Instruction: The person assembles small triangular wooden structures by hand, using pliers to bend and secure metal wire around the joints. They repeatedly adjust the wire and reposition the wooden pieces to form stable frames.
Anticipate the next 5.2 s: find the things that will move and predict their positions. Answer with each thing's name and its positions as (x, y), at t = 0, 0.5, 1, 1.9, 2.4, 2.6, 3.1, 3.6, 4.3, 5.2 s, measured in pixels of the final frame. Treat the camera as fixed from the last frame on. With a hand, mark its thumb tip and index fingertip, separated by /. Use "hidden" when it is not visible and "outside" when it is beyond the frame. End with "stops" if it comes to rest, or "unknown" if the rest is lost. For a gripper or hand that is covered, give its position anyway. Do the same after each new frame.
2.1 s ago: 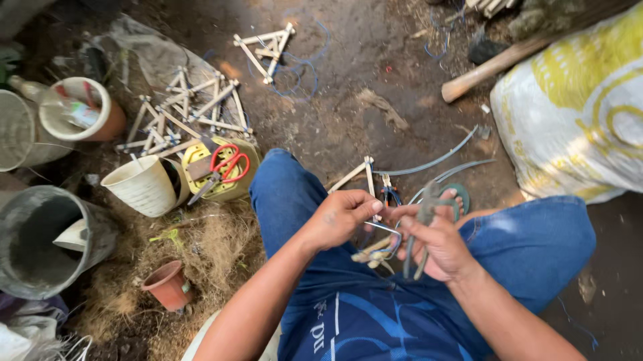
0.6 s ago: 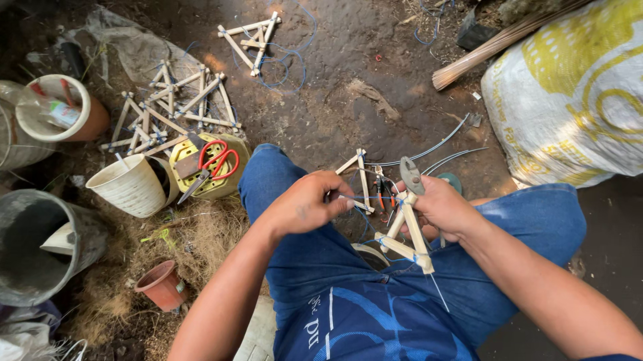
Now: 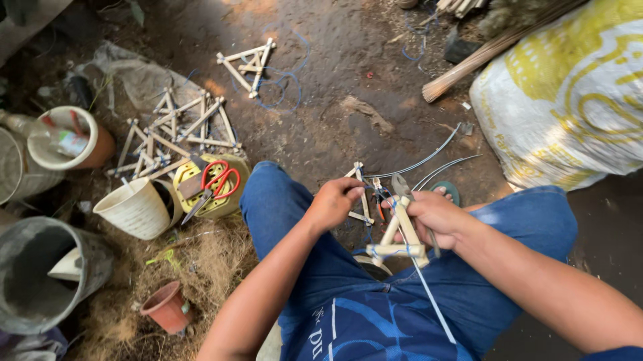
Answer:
grey metal pliers: (405, 197) (402, 193) (395, 220) (387, 205) (391, 213) (389, 213) (400, 212) (420, 206) (403, 183) (405, 185)
small wooden triangle frame with wire: (399, 236) (389, 220) (366, 196) (364, 193) (348, 175) (355, 181) (366, 187) (367, 190) (371, 212) (363, 210)
left hand: (360, 192)/(363, 187) (366, 235)/(377, 221) (366, 209)/(366, 194) (355, 192)/(363, 187) (341, 176)/(342, 168) (347, 183)/(347, 172) (349, 180)/(358, 183) (353, 185)/(356, 176) (347, 187)/(355, 177) (345, 188)/(350, 191)
right hand: (395, 209)/(382, 204) (391, 199)/(383, 197) (384, 214)/(375, 215) (376, 201)/(366, 202) (371, 228)/(370, 219) (369, 220)/(362, 213) (389, 216)/(374, 217) (406, 197)/(391, 200) (381, 193)/(378, 191) (383, 200)/(380, 195)

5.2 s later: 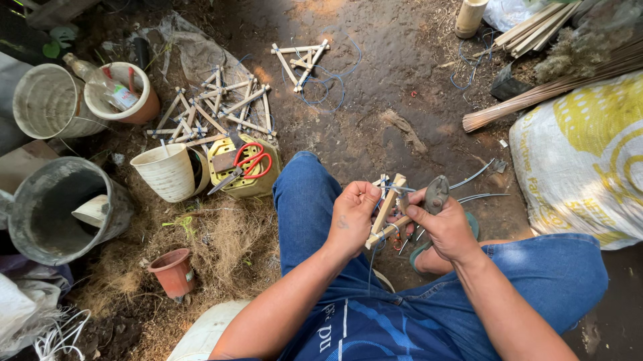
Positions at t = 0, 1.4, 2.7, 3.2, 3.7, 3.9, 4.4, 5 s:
grey metal pliers: (435, 199) (383, 206) (438, 163) (418, 166) (426, 155) (424, 157) (418, 155) (431, 152)
small wooden triangle frame with wire: (388, 214) (359, 210) (414, 152) (389, 179) (399, 172) (398, 178) (396, 174) (400, 167)
left hand: (375, 188)/(379, 192) (350, 201)/(364, 184) (417, 157)/(422, 133) (391, 156)/(396, 146) (393, 153)/(399, 152) (385, 153)/(395, 160) (387, 154)/(396, 161) (394, 147)/(395, 150)
right hand: (410, 208)/(408, 204) (374, 215)/(373, 199) (428, 167)/(424, 150) (408, 176)/(404, 157) (417, 167)/(411, 156) (415, 169)/(407, 159) (411, 166)/(404, 160) (418, 159)/(417, 154)

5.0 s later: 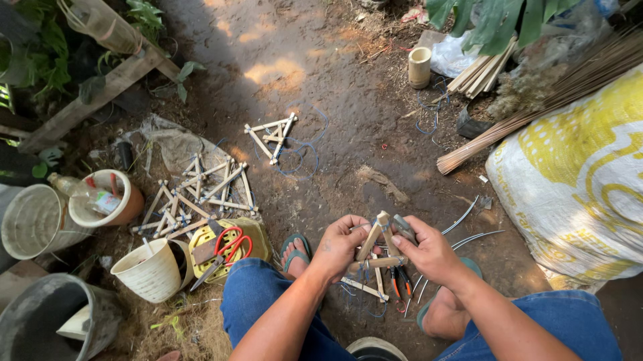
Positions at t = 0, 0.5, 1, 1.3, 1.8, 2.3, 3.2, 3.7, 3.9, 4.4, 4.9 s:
grey metal pliers: (404, 229) (409, 230) (414, 224) (418, 222) (425, 218) (424, 221) (422, 242) (418, 241) (416, 240) (417, 233) (417, 239)
small wooden triangle frame with wire: (378, 248) (381, 225) (390, 239) (392, 242) (391, 242) (389, 243) (401, 256) stops
left hand: (367, 227)/(370, 228) (370, 235)/(371, 217) (372, 248)/(377, 232) (374, 247)/(379, 235) (376, 247)/(379, 232) (392, 249)/(381, 224) (405, 260)/(403, 235) (399, 261)/(403, 232) (397, 261)/(403, 233) (395, 256)/(389, 222) (395, 256)/(389, 220)
right hand: (392, 238)/(391, 232) (396, 241)/(396, 233) (399, 238)/(405, 233) (404, 238)/(408, 233) (410, 231)/(412, 226) (410, 238)/(404, 222) (405, 264)/(393, 243) (403, 266)/(387, 237) (402, 268)/(387, 244) (402, 260)/(390, 232) (404, 264)/(390, 244)

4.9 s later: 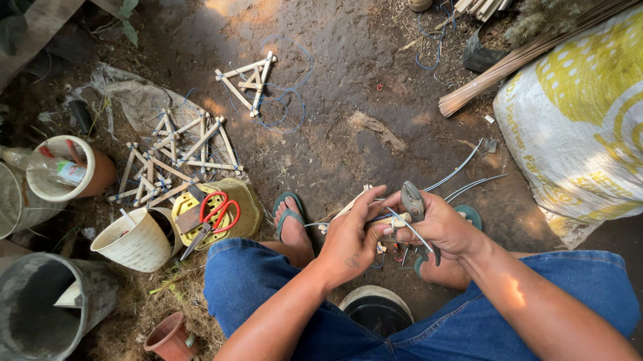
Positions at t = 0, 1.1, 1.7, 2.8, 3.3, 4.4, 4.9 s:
grey metal pliers: (413, 205) (436, 195) (444, 193) (600, 146) hidden (547, 166) (496, 166)
small wooden triangle frame with wire: (398, 227) (409, 218) (415, 224) (523, 193) (632, 126) (460, 195) (441, 204)
larger wooden triangle frame with blue string: (350, 217) (350, 217) (350, 217) (350, 217) (378, 188) (406, 304) (351, 264)
left hand: (389, 226)/(381, 186) (392, 224)/(397, 191) (370, 191)/(379, 191) (367, 186)/(367, 179) (359, 165)/(361, 158) (362, 214)/(404, 181) (390, 189)/(417, 169)
right hand: (399, 236)/(383, 211) (419, 206)/(406, 194) (425, 202)/(414, 195) (579, 130)/(553, 156) unknown

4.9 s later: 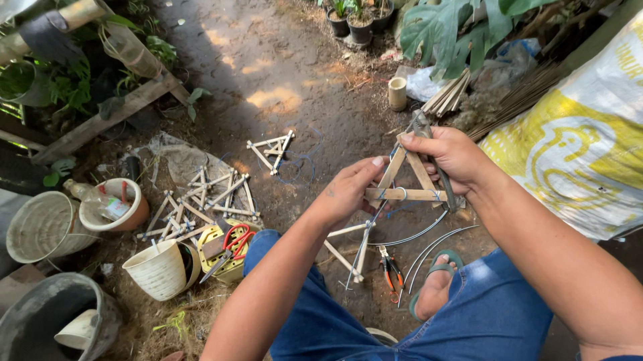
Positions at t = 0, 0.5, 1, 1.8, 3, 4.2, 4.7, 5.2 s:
grey metal pliers: (430, 150) (420, 182) (414, 192) (416, 208) (506, 89) (512, 24) (498, 32) (494, 35)
small wooden triangle frame with wire: (406, 178) (393, 206) (399, 208) (393, 208) (462, 92) (473, 37) (463, 56) (463, 61)
larger wooden triangle frame with blue string: (351, 248) (337, 263) (333, 241) (333, 241) (371, 215) (357, 253) (392, 213) (379, 208)
left hand: (377, 163)/(393, 164) (377, 184)/(392, 193) (399, 198)/(392, 186) (391, 206)/(387, 191) (396, 152)/(407, 144) (453, 61)/(439, 1) (443, 85)/(454, 49) (440, 85)/(446, 47)
right hand: (405, 138)/(412, 153) (400, 182)/(393, 182) (399, 200)/(393, 193) (399, 214)/(394, 201) (498, 52)/(475, 66) outside (486, 2)/(454, 16) (479, 6)/(450, 18)

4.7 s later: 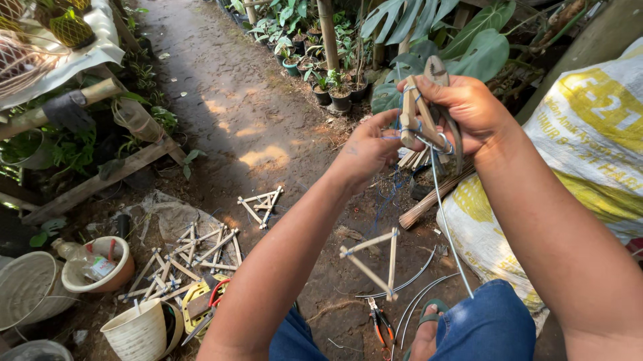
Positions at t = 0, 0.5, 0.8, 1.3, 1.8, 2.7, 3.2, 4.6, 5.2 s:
grey metal pliers: (443, 100) (441, 102) (455, 92) (439, 93) (434, 101) (408, 119) (403, 128) (411, 205) (396, 212)
small wooden triangle frame with wire: (420, 118) (421, 123) (433, 116) (419, 129) (412, 138) (420, 151) (411, 148) (393, 154) (395, 146)
larger wooden triangle frame with blue string: (375, 261) (362, 256) (345, 286) (370, 295) (375, 251) (352, 312) (351, 263) (359, 264) (356, 266)
left hand: (407, 142)/(414, 114) (404, 141)/(406, 112) (404, 170)/(413, 170) (395, 144)/(399, 128) (396, 139)/(391, 88) (411, 158)/(379, 119) (401, 154)/(361, 147) (371, 154)/(353, 166) (368, 145)/(357, 162)
right hand: (430, 79)/(408, 89) (426, 82)/(405, 90) (441, 71)/(419, 81) (425, 82)/(405, 87) (410, 96)/(400, 100) (389, 135)/(382, 130) (391, 151)/(378, 146) (388, 196)/(386, 199) (371, 212)/(380, 186)

